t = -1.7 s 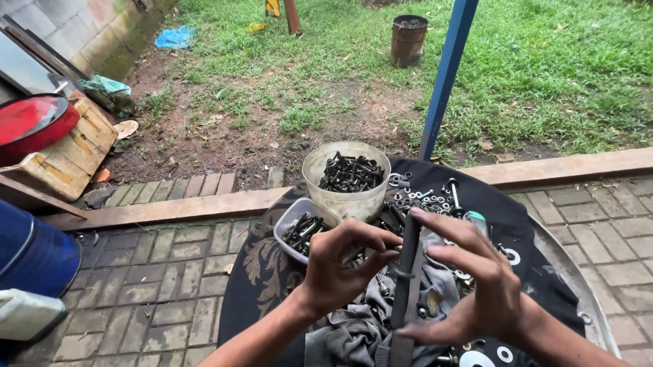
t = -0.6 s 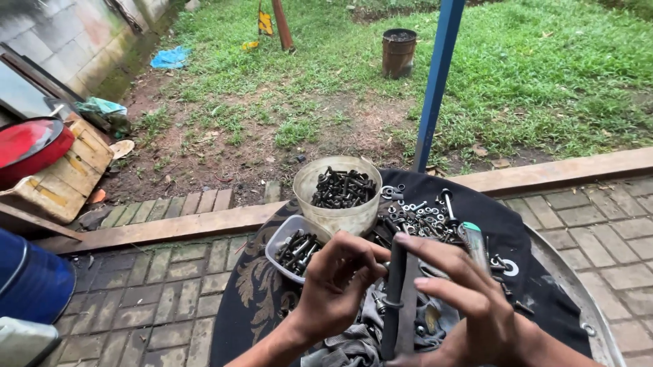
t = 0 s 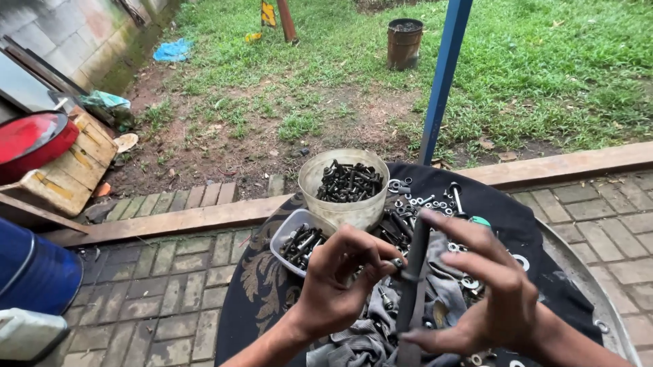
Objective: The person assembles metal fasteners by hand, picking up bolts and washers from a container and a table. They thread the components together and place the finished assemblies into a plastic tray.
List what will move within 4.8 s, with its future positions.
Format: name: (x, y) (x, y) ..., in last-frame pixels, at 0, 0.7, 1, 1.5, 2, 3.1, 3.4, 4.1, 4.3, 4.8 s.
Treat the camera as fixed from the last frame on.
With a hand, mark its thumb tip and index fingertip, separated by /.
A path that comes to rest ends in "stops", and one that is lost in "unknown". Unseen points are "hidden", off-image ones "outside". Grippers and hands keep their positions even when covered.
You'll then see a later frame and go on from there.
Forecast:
long black bolt with ring: (412, 275) (407, 284) (408, 282) (403, 297) (399, 311) (407, 304) (402, 312) (396, 311) (395, 306) (391, 312)
right hand: (402, 344)/(450, 260) (402, 353)/(441, 265) (399, 349)/(446, 262) outside/(438, 279) outside/(437, 298) outside/(448, 280) outside/(445, 291) outside/(432, 294) outside/(430, 288) outside/(425, 295)

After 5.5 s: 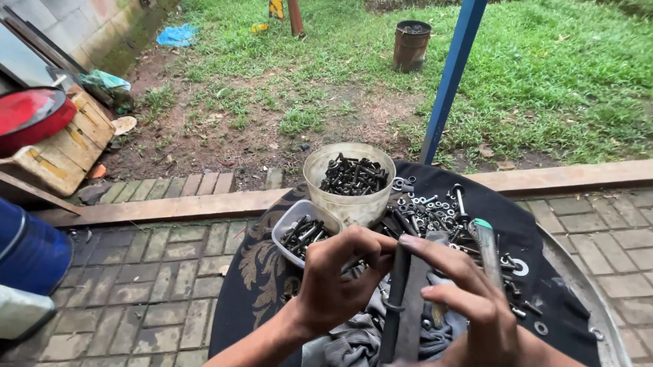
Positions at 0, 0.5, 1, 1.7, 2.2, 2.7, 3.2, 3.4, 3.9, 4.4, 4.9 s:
long black bolt with ring: (394, 304) (397, 304) (399, 298) (402, 292) (394, 296) (385, 300) (377, 304) stops
small silver bolt: hidden hidden hidden (393, 245) (403, 251) (405, 249) (405, 247) (407, 250) stops
left hand: (396, 258)/(379, 262) (401, 257)/(372, 263) (402, 258)/(377, 261) (393, 250)/(379, 236) (407, 256)/(402, 242) (399, 248)/(402, 237) (400, 249)/(401, 243) (402, 253)/(404, 248) (403, 253)/(402, 250) stops
right hand: (389, 360)/(432, 294) outside/(438, 289) (394, 365)/(436, 278) (436, 316)/(412, 242) (412, 255)/(414, 254) (411, 258)/(413, 253) (417, 267)/(416, 240) (417, 261)/(416, 246) (418, 263)/(416, 243) (422, 265)/(416, 246) (421, 261)/(418, 249)

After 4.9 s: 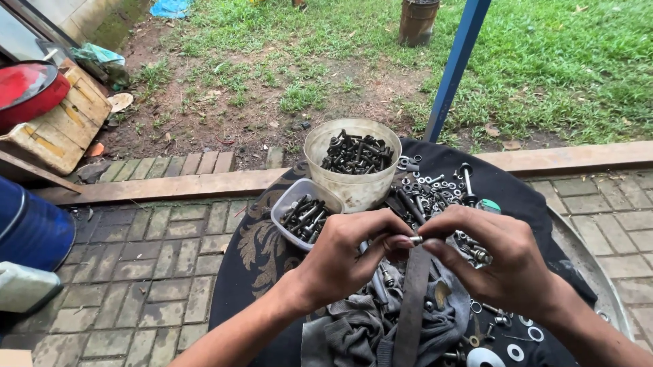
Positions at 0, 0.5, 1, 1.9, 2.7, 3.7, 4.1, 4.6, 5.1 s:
small silver bolt: (413, 240) (412, 237) (409, 232) (414, 230) (412, 229) (401, 224) (402, 223) (402, 227) hidden
left hand: (409, 242)/(411, 238) (409, 244)/(411, 235) (407, 241)/(405, 231) (411, 241)/(413, 230) (412, 231)/(410, 226) (400, 229)/(390, 229) (400, 225)/(390, 228) (397, 230)/(391, 230) (390, 226)/(384, 224)
right hand: (426, 246)/(424, 234) (425, 244)/(421, 231) (418, 239)/(423, 232) (419, 237)/(421, 228) (413, 240)/(415, 227) (407, 230)/(407, 229) (408, 229)/(406, 222) (406, 231)/(408, 226) (444, 200)/(446, 194)

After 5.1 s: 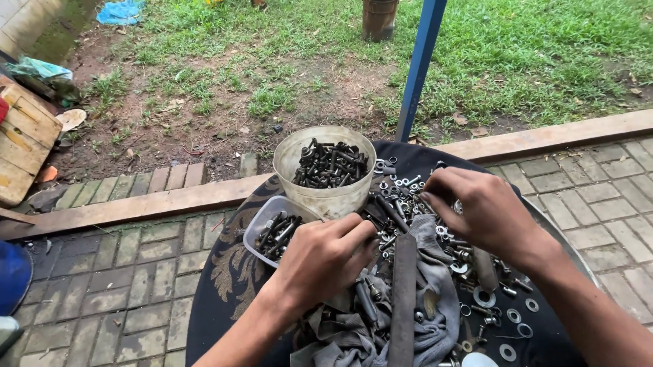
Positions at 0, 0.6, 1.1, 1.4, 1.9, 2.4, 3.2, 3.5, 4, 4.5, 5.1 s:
small metal nut: hidden hidden hidden hidden hidden (397, 205) (393, 235) (392, 238) (391, 236) (390, 235) (393, 243)
left hand: (374, 238)/(367, 237) (368, 241)/(363, 237) (377, 248)/(371, 243) (372, 250)/(363, 244) (375, 260)/(363, 258) (384, 241)/(376, 236) (376, 235)/(382, 231) (376, 236)/(379, 236) (371, 235)/(381, 233) (380, 236)/(382, 236) (374, 242)/(389, 255)
right hand: (426, 203)/(427, 197) (398, 165)/(395, 162) (420, 187)/(419, 189) (408, 202)/(405, 198) (380, 212)/(384, 203) (400, 212)/(401, 207) (397, 242)/(393, 231) (400, 241)/(397, 236) (395, 248)/(391, 232) (394, 239)/(393, 233) (393, 241)/(398, 253)

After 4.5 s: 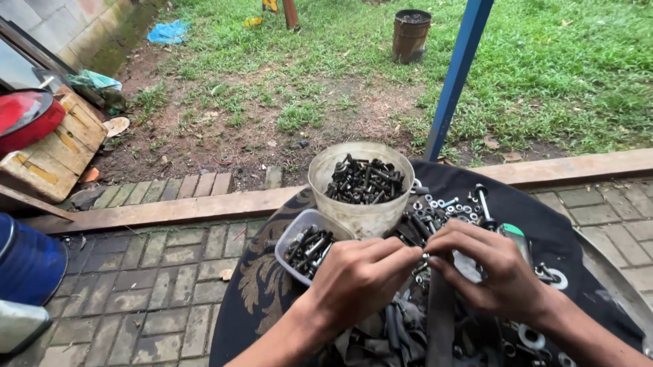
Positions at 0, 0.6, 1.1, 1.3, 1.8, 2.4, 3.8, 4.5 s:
long black bolt with ring: (392, 324) (392, 324) (392, 324) (392, 324) (392, 324) (392, 324) (404, 283) (472, 242)
small silver bolt: (424, 257) (428, 267) (424, 263) (430, 267) hidden hidden hidden (402, 232)
left hand: (416, 256)/(419, 257) (411, 262)/(428, 277) (414, 258)/(417, 270) (417, 263)/(426, 281) (406, 260)/(407, 256) (395, 264)/(387, 259) (334, 295)/(336, 283) (393, 249)/(391, 233)
right hand: (431, 261)/(429, 255) (432, 263)/(436, 277) (431, 262)/(429, 264) (433, 267)/(431, 272) (467, 233)/(454, 233) (446, 260)/(444, 260) (414, 278)/(411, 263) (456, 249)/(456, 230)

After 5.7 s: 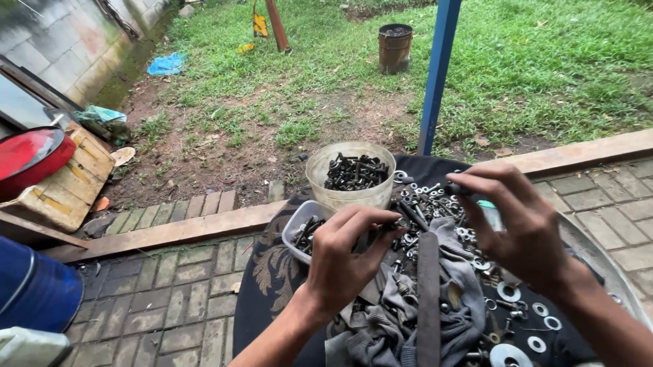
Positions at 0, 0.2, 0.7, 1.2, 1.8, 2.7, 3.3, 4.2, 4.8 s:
long black bolt with ring: (464, 191) (464, 182) (452, 203) (515, 205) (470, 176) (453, 181) (462, 183) (459, 183) (465, 187)
small silver bolt: (394, 225) (401, 227) (397, 212) (405, 220) (397, 220) (388, 212) stops
small metal nut: hidden (407, 230) (401, 211) (409, 219) (400, 220) hidden hidden (394, 209) hidden
left hand: (402, 231)/(397, 218) (403, 234)/(395, 221) (394, 211)/(392, 207) (393, 218)/(397, 215) (393, 213)/(393, 216) (386, 213)/(384, 209) (387, 210)/(387, 205) (381, 216)/(385, 209) (385, 216)/(388, 209)
right hand: (456, 197)/(453, 177) (465, 189)/(459, 172) (455, 207)/(445, 187) (514, 216)/(503, 190) (471, 179)/(468, 164) (459, 190)/(452, 172) (465, 196)/(456, 174) (461, 196)/(449, 171) (458, 197)/(448, 172)

